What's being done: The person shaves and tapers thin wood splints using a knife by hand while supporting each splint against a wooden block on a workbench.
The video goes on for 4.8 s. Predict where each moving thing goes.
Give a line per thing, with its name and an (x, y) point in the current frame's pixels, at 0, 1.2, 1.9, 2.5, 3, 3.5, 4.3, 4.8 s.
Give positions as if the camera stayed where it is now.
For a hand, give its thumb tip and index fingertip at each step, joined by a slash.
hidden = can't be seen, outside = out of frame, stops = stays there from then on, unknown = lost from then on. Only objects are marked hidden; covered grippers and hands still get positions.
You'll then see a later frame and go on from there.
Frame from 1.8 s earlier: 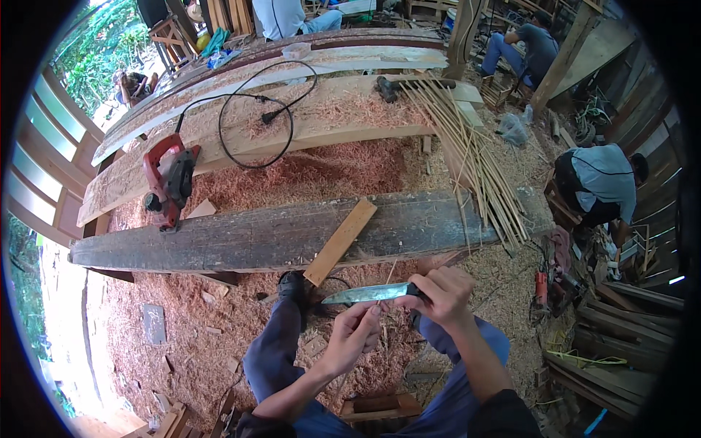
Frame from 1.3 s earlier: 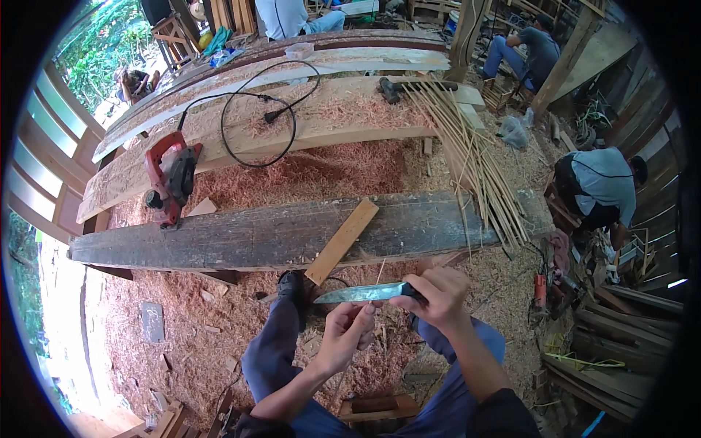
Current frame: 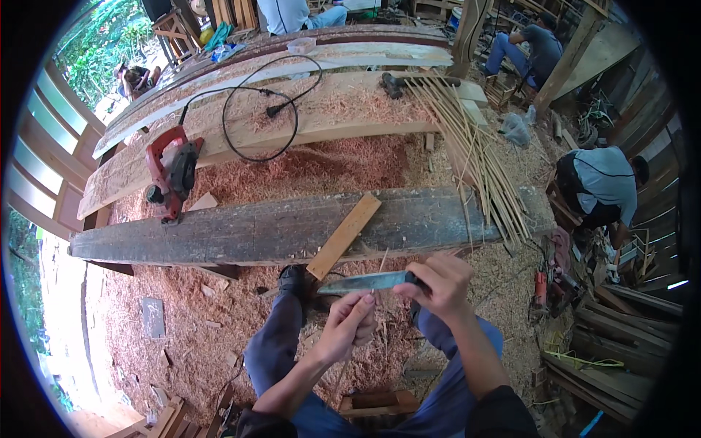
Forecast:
black-handled knife: (382, 280) (383, 278) (379, 283) (408, 250) (437, 214) (430, 228) stops
thin wood splint: (369, 300) (376, 297) (374, 299) (370, 296) (360, 308) (372, 308) (384, 302) (385, 307)
left hand: (369, 295)/(378, 304) (376, 291)/(385, 299) (376, 293)/(380, 300) (372, 294)/(375, 299) (365, 281)/(373, 278) (371, 275)/(373, 274) (384, 286)/(384, 284) (376, 282)/(381, 280)
right hand: (393, 289)/(416, 268) (393, 286)/(418, 267) (387, 290)/(411, 274) (417, 261)/(435, 255) (445, 229)/(455, 221) (401, 253)/(403, 239) (389, 251)/(385, 250) (379, 263)/(375, 271)

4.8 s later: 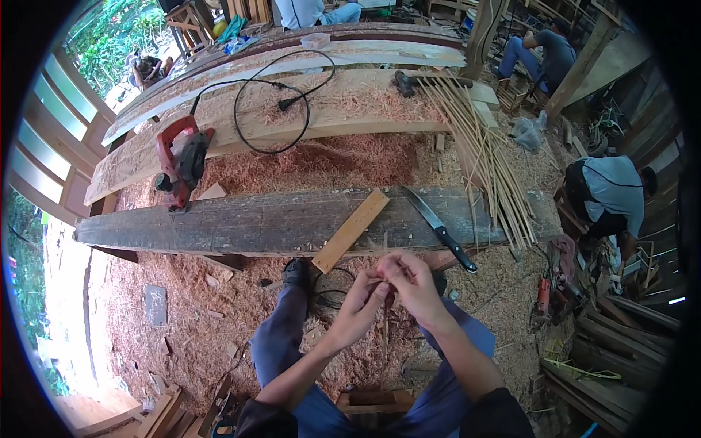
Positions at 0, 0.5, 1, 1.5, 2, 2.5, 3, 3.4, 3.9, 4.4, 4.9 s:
thin wood splint: (387, 303) (393, 297) (395, 296) (397, 306) (403, 309) (423, 278) (447, 290) stops
flat rectangular wooden block: (350, 230) (352, 230) (345, 237) (345, 237) (340, 243) (345, 249) (367, 252) (355, 246) (339, 245) (343, 246) (346, 249)
left hand: (378, 278)/(384, 276) (338, 254)/(320, 239) (344, 267)/(340, 249) (335, 274)/(336, 233) (331, 271)/(334, 236) (321, 281)/(333, 246) (366, 273)/(361, 245) (355, 262)/(348, 244) (339, 255)/(340, 235) (344, 259)/(345, 240) (346, 265)/(341, 242)
right hand: (383, 259)/(378, 267) (385, 250)/(377, 246) (375, 253)/(367, 245) (374, 262)/(366, 242) (370, 263)/(363, 245) (374, 253)/(368, 245) (388, 262)/(385, 249) (381, 264)/(375, 247) (384, 265)/(376, 247) (384, 263)/(378, 250) (382, 261)/(381, 249)

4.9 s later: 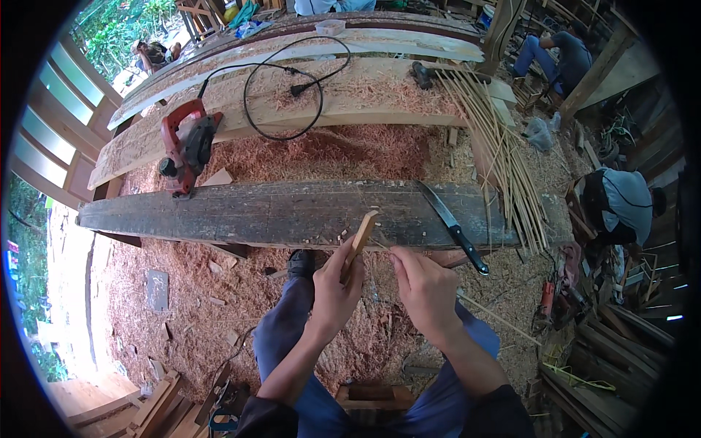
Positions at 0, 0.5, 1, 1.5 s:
flat rectangular wooden block: (358, 243) (384, 249) (374, 245) (370, 251)
left hand: (357, 260)/(354, 235) (372, 274)/(376, 243) (367, 264)/(368, 237) (366, 268)/(347, 226)

